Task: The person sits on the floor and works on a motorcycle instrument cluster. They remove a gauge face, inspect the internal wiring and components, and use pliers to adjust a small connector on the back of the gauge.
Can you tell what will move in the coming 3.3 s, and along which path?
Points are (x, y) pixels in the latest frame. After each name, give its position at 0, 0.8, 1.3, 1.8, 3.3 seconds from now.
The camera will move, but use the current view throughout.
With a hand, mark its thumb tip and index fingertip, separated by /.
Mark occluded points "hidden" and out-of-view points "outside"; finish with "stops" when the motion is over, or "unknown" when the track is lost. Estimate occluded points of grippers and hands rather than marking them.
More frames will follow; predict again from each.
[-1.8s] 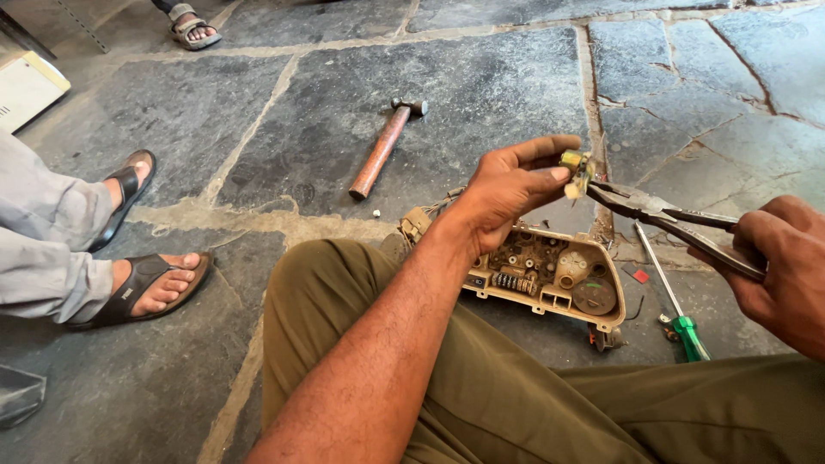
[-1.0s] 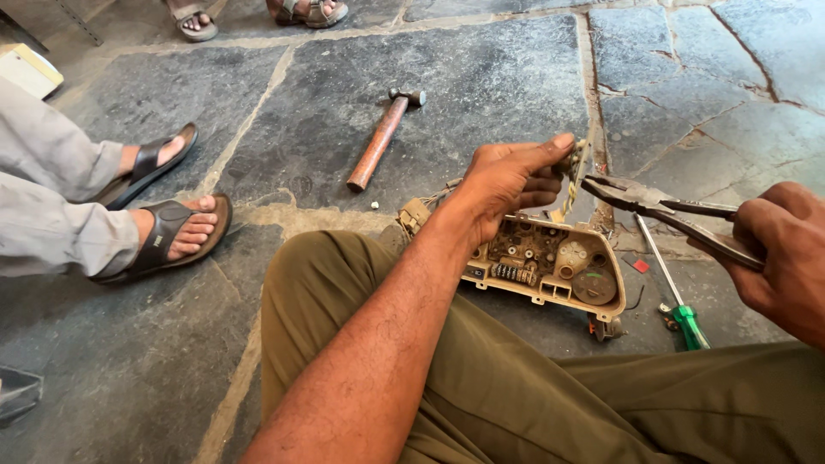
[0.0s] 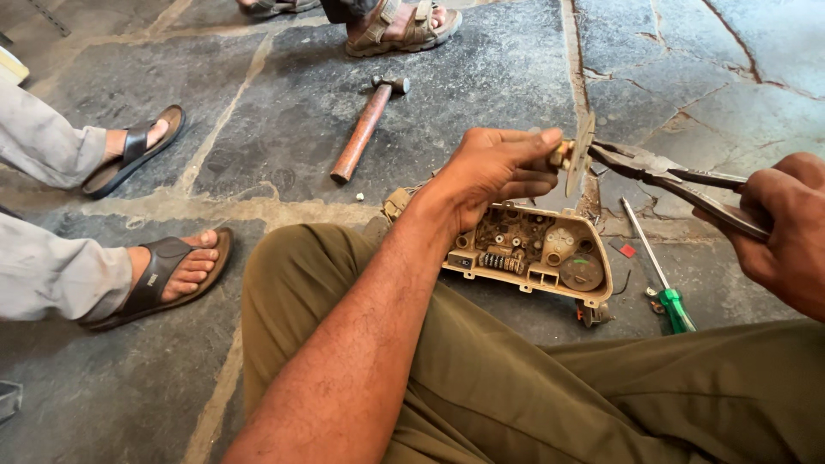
round tachometer gauge with wires: (576, 156) (570, 155) (575, 137) (577, 141) (564, 167)
metal pliers: (670, 175) (659, 182) (658, 187) (661, 184) (650, 190)
left hand: (555, 137)/(557, 152) (561, 138)/(561, 156) (554, 126)/(561, 108) (562, 131)/(568, 118) (553, 156)/(550, 170)
right hand: (712, 217)/(753, 224) (711, 226)/(740, 226) (708, 232)/(736, 228) (714, 226)/(741, 223) (709, 229)/(731, 224)

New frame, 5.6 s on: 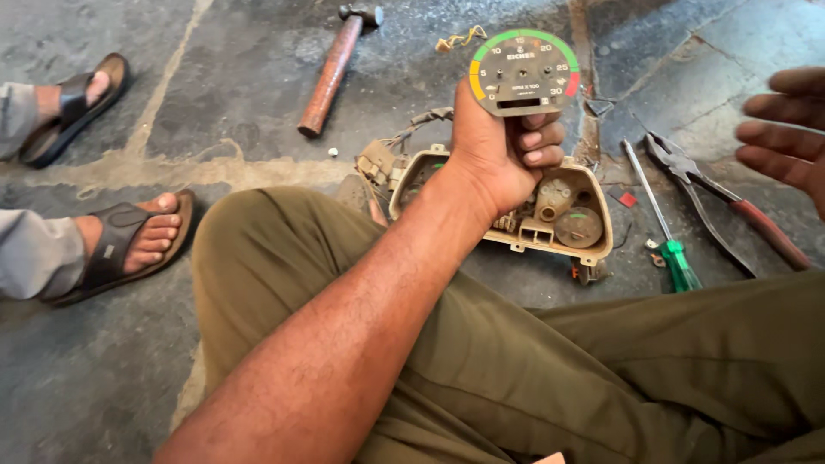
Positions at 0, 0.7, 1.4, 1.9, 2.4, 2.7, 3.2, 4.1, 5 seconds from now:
round tachometer gauge with wires: (523, 73) (530, 72) (578, 100) (590, 122) (612, 152) (613, 158) (614, 154) (604, 98) (625, 104)
small black and orange gauge needle: (657, 259) hidden hidden (663, 110) (665, 93) (666, 100) (658, 97) (759, 37) (659, 98)
left hand: (513, 69)/(523, 97) (510, 69)/(537, 87) (550, 96)/(578, 110) (567, 104)/(589, 114) (602, 96)/(653, 94) (592, 104)/(628, 116) (584, 108)/(622, 136) (567, 79)/(592, 94) (596, 71)/(614, 121)
right hand: outside/(777, 83) (667, 271)/(671, 249) (622, 246)/(638, 239) (683, 118)/(664, 120) (687, 104)/(665, 107) (685, 105)/(691, 81) (662, 107)/(670, 90) (784, 40)/(756, 25) (659, 114)/(667, 82)

